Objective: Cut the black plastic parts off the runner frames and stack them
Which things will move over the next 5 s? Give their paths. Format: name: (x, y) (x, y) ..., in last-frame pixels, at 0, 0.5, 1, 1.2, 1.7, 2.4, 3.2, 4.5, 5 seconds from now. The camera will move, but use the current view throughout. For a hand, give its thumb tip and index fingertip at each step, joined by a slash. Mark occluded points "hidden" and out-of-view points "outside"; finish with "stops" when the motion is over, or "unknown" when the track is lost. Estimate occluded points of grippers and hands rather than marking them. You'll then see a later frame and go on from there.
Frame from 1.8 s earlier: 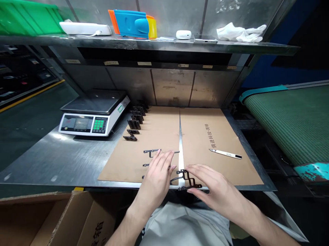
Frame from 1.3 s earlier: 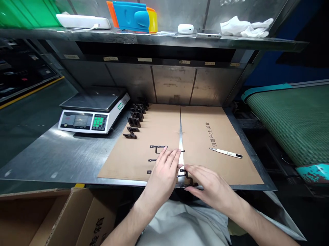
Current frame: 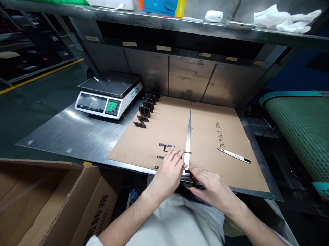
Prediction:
black plastic runner frame: (172, 163) (174, 163) (158, 156) (171, 160) (179, 168) (182, 168) (185, 163) (185, 168) (184, 166)
stack of black plastic parts: (193, 180) (190, 179) (208, 169) (212, 167) (209, 165) (195, 165) (195, 163) (194, 165) (197, 165)
left hand: (183, 165)/(186, 167) (183, 166)/(187, 159) (169, 158)/(172, 149) (172, 156)/(173, 148) (179, 163)/(179, 156) (185, 169)/(184, 161) (185, 164)/(190, 150) (188, 170)/(189, 157) (183, 166)/(185, 154)
right hand: (193, 185)/(186, 171) (192, 184)/(184, 172) (208, 177)/(209, 158) (211, 175)/(215, 156) (206, 170)/(210, 155) (193, 171)/(194, 158) (195, 166)/(193, 154) (192, 171)/(191, 162) (195, 170)/(194, 157)

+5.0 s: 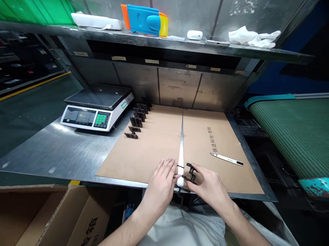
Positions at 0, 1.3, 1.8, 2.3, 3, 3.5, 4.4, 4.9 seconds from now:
black plastic runner frame: (178, 176) (171, 172) (169, 172) (174, 171) (180, 169) (179, 171) stops
stack of black plastic parts: (191, 174) (198, 176) (185, 181) (188, 183) (190, 184) (191, 187) (187, 188) (187, 187)
left hand: (177, 176)/(179, 163) (170, 167)/(171, 156) (171, 167)/(172, 157) (173, 166)/(175, 155) (179, 168)/(182, 156) (178, 171)/(182, 158) (179, 172)/(181, 160) (178, 173)/(179, 160)
right hand: (190, 179)/(188, 166) (194, 184)/(195, 166) (187, 187)/(179, 176) (193, 189)/(183, 176) (193, 190)/(182, 175) (197, 195)/(183, 181) (194, 193)/(185, 184) (194, 193)/(186, 186)

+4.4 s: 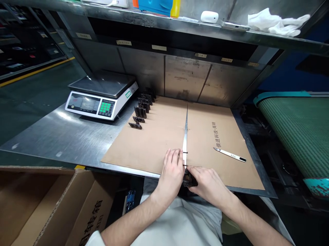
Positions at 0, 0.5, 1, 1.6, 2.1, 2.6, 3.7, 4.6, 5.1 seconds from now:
black plastic runner frame: (184, 164) (184, 164) (184, 162) (183, 161) (183, 161) (179, 160) (181, 169) (182, 173) (182, 178)
stack of black plastic parts: (189, 179) (189, 178) (189, 177) (191, 177) (189, 176) (193, 178) (198, 187) (200, 185) (205, 188)
left hand: (182, 164)/(184, 152) (181, 164)/(183, 152) (181, 163)/(183, 151) (182, 161)/(183, 148) (181, 160)/(184, 149) (178, 156)/(183, 145) (177, 161)/(184, 150) (176, 165)/(184, 157) (179, 169)/(189, 162)
right hand: (196, 184)/(187, 175) (196, 185)/(188, 177) (195, 184)/(188, 177) (195, 183)/(186, 172) (194, 182)/(187, 175) (190, 188)/(188, 167) (185, 208)/(191, 172) (189, 211)/(191, 173) (211, 208)/(188, 173)

